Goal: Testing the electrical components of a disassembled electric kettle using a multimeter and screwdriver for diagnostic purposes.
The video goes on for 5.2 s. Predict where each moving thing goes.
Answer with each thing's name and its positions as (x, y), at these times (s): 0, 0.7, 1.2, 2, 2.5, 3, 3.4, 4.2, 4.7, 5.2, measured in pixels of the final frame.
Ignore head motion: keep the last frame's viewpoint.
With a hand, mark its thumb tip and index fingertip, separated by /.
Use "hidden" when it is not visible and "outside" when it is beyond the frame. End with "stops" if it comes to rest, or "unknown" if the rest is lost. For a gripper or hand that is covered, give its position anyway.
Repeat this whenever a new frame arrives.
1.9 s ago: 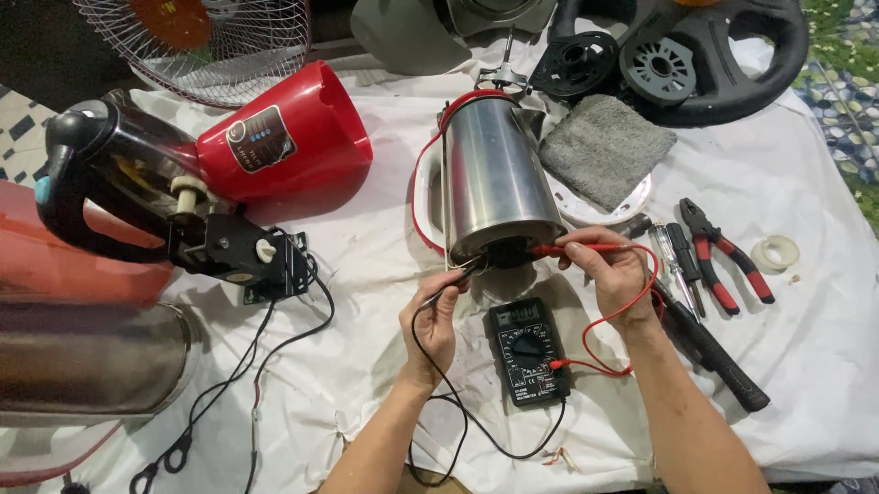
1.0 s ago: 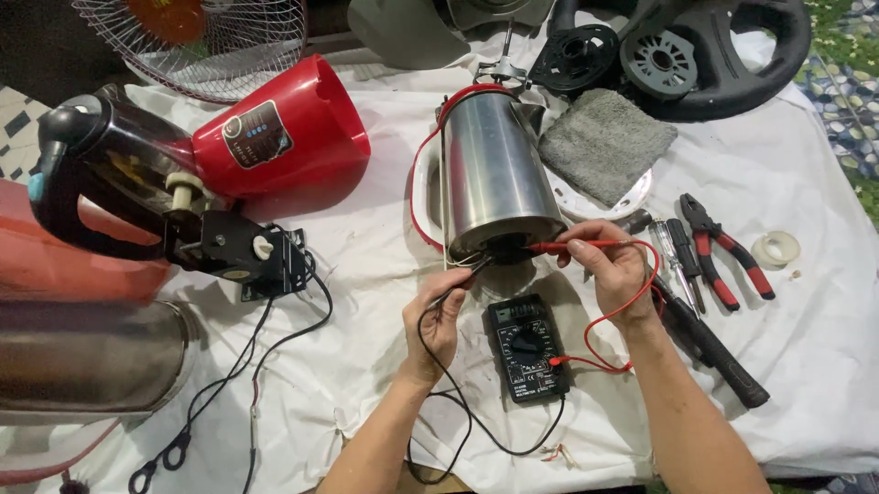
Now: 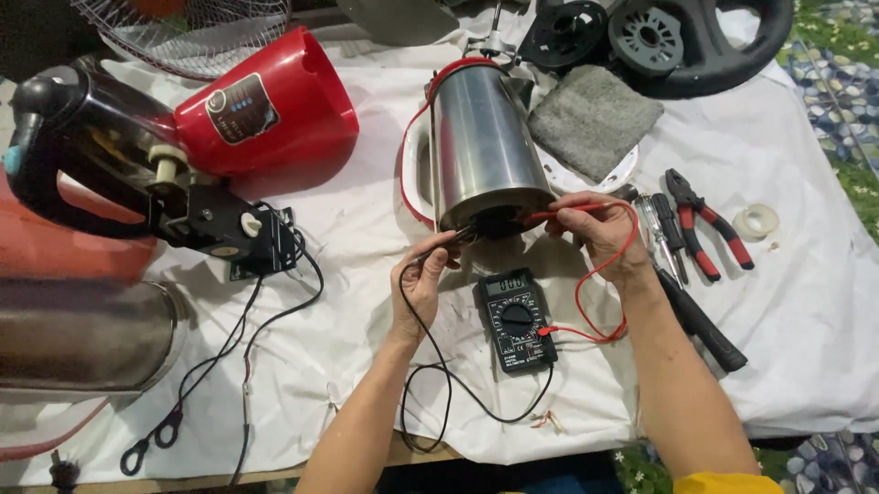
red multimeter probe: (551, 214) (553, 214) (548, 251) (563, 283) (569, 257) (551, 218) stops
black multimeter probe: (448, 242) (449, 241) (444, 243) (457, 260) (447, 255) (441, 240) (448, 238) stops
left hand: (445, 247)/(454, 231) (444, 245)/(453, 231) (434, 247)/(450, 235) (448, 252)/(468, 253) (438, 250)/(457, 248) (428, 244)/(442, 234) (433, 242)/(447, 234) stops
right hand: (558, 213)/(554, 205) (551, 211)/(557, 202) (548, 244)/(549, 241) (553, 297)/(548, 291) (566, 254)/(566, 252) (560, 217)/(559, 210) (558, 211)/(559, 208) (553, 216)/(550, 209) (558, 215)/(554, 211) (551, 217)/(547, 209)

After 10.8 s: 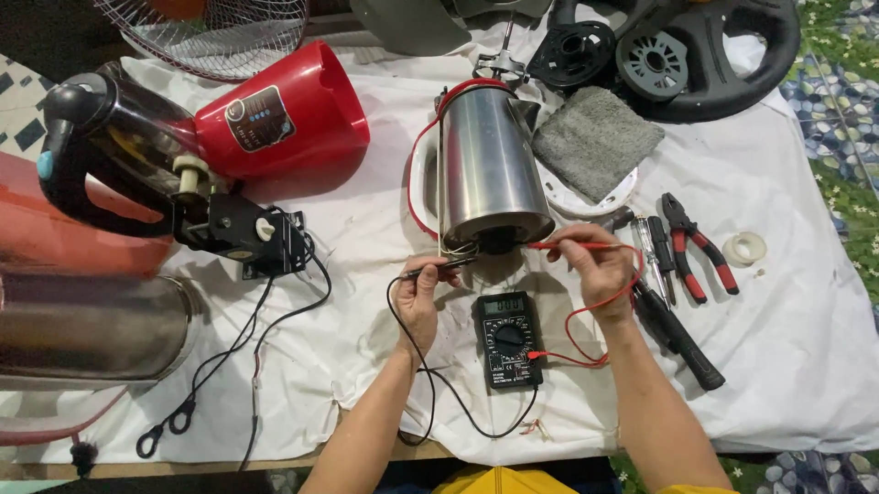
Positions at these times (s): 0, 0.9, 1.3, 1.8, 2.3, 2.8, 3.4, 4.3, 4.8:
black multimeter probe: (445, 265) (443, 257) (446, 257) (446, 253) (446, 257) (447, 259) (451, 265) (468, 276) (463, 269)
left hand: (430, 263)/(446, 262) (430, 256)/(444, 254) (429, 256)/(443, 254) (428, 255)/(441, 251) (430, 259)/(444, 253) (432, 264)/(447, 256) (446, 268)/(453, 258) (482, 279)/(484, 266) (459, 277)/(468, 265)

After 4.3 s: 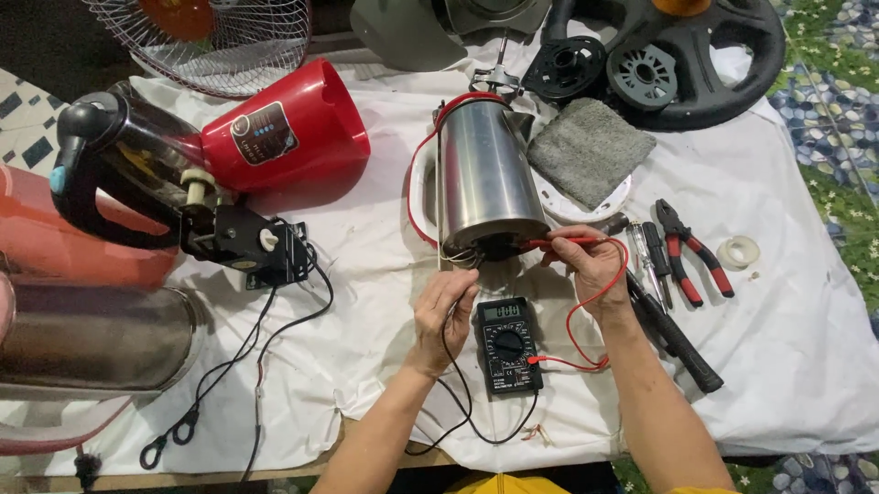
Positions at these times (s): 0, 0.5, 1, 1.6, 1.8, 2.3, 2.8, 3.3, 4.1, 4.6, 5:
left hand: (478, 286)/(480, 273) (456, 284)/(465, 272) (452, 281)/(461, 272) (450, 280)/(459, 271) (450, 279)/(459, 270) (448, 277)/(457, 269) (463, 277)/(470, 266) (460, 279)/(469, 268) (444, 275)/(456, 270) (441, 278)/(453, 270) (452, 278)/(463, 270)

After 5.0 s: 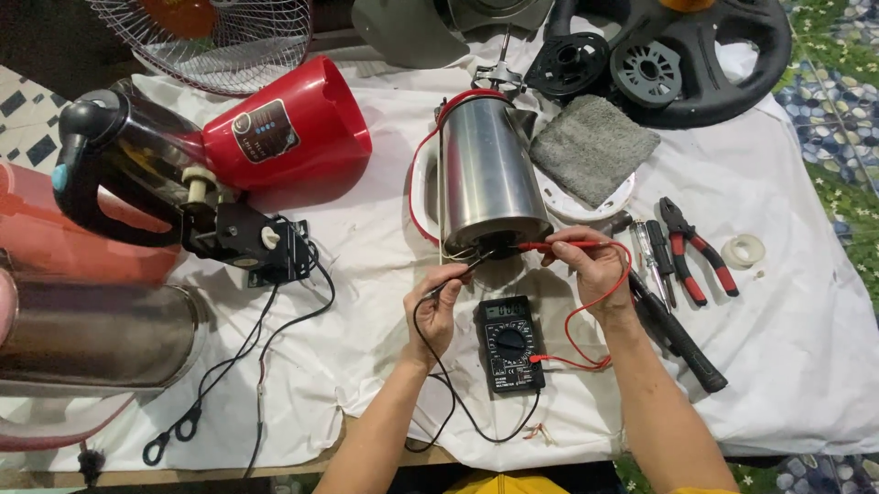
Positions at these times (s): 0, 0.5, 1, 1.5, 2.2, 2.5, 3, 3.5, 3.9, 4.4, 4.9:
red multimeter probe: (544, 246) (546, 243) (549, 247) (549, 247) (543, 245) (541, 247) (604, 210) (590, 222) (586, 210) stops
black multimeter probe: (459, 273) (460, 271) (448, 271) (457, 275) (455, 270) (457, 271) (425, 267) (428, 267) (424, 274) (420, 277) hidden
black-handled screwdriver: (662, 258) (662, 258) (662, 258) (662, 258) (662, 258) (662, 258) (660, 255) (659, 252) (659, 250) (686, 228) (555, 242)
left hand: (454, 277)/(465, 268) (459, 273)/(468, 263) (441, 271)/(454, 266) (457, 271)/(467, 266) (445, 276)/(457, 267) (448, 278)/(459, 268) (417, 273)/(425, 266) (402, 313)/(427, 275) (399, 299)/(421, 274) (413, 271)/(411, 248) (450, 249)/(438, 215)
right hand: (551, 243)/(548, 238) (549, 242)/(544, 237) (559, 241)/(555, 239) (555, 241)/(552, 239) (554, 243)/(546, 238) (554, 243)/(547, 239) (611, 222)/(606, 210) (653, 229)/(636, 205) (659, 247)/(660, 249) (692, 223)/(701, 219) (571, 246)/(596, 220)

